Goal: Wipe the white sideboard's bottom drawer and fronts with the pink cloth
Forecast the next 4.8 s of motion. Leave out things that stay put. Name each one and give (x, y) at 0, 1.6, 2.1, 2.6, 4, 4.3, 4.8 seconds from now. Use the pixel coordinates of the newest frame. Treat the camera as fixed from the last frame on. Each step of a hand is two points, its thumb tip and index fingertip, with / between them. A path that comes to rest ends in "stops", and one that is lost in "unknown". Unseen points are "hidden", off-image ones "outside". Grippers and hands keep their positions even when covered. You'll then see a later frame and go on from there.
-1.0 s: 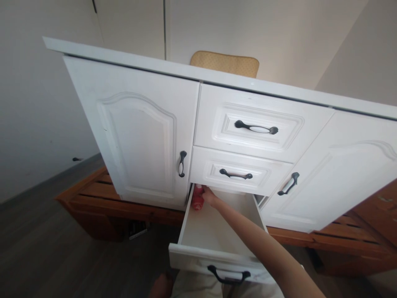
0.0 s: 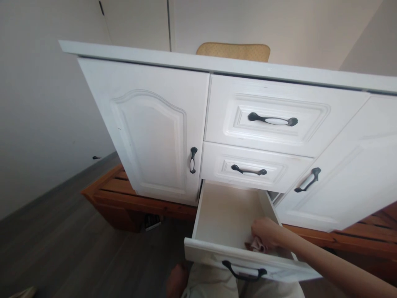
pink cloth: hidden (299, 237) (317, 290) (310, 290) (302, 280) (298, 269) (262, 196)
white bottom drawer with black handle: (246, 262) (246, 262) (246, 262) (244, 260) (237, 199) stops
left hand: (184, 267)/(187, 271) (184, 267)/(187, 270) (184, 271)/(181, 271) (239, 274)/(238, 273) (234, 205)/(230, 201) (183, 255)/(184, 259) (185, 268)/(187, 273)

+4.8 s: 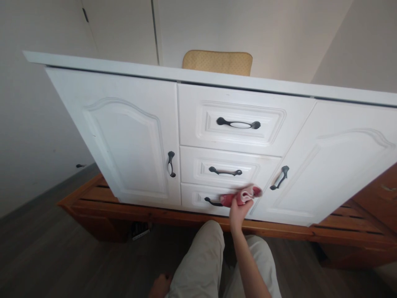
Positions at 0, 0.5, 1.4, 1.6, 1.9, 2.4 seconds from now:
pink cloth: (241, 197) (180, 197) (257, 199) (265, 223) (259, 247) (259, 253)
left hand: (169, 277)/(172, 282) (169, 277)/(171, 283) (170, 277)/(172, 283) (170, 277)/(172, 284) (170, 277)/(173, 284) (195, 217)/(199, 219)
right hand: (236, 197)/(244, 196) (183, 207)/(179, 200) (258, 204)/(263, 200) (266, 230)/(267, 225) (265, 253)/(263, 247) (266, 254)/(262, 251)

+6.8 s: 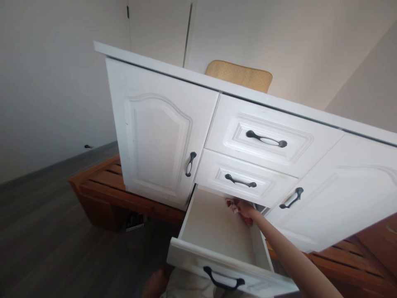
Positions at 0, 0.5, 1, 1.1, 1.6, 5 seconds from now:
pink cloth: hidden (240, 251) (205, 222) (199, 217) (234, 252) (269, 275)
white bottom drawer with black handle: (226, 267) (226, 267) (226, 267) (226, 267) (226, 267) (225, 228)
left hand: (165, 275)/(166, 279) (166, 275)/(168, 279) (165, 274)/(166, 279) (166, 275)/(167, 279) (165, 274)/(165, 277) (222, 238)/(224, 236)

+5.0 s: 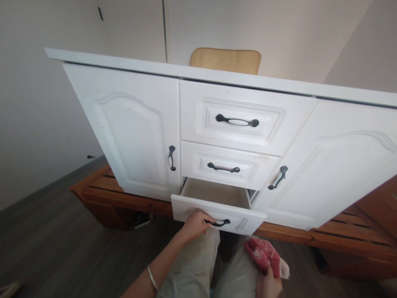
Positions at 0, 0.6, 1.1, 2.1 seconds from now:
pink cloth: (265, 255) (260, 251) (260, 253) (179, 184)
white bottom drawer with black handle: (217, 216) (217, 197) stops
left hand: (212, 226)/(215, 223) (215, 200)/(217, 199) (169, 248)/(172, 249) (165, 263)/(168, 268)
right hand: (267, 258)/(268, 258) (262, 254)/(264, 256) (261, 251)/(264, 256) (182, 191)/(179, 185)

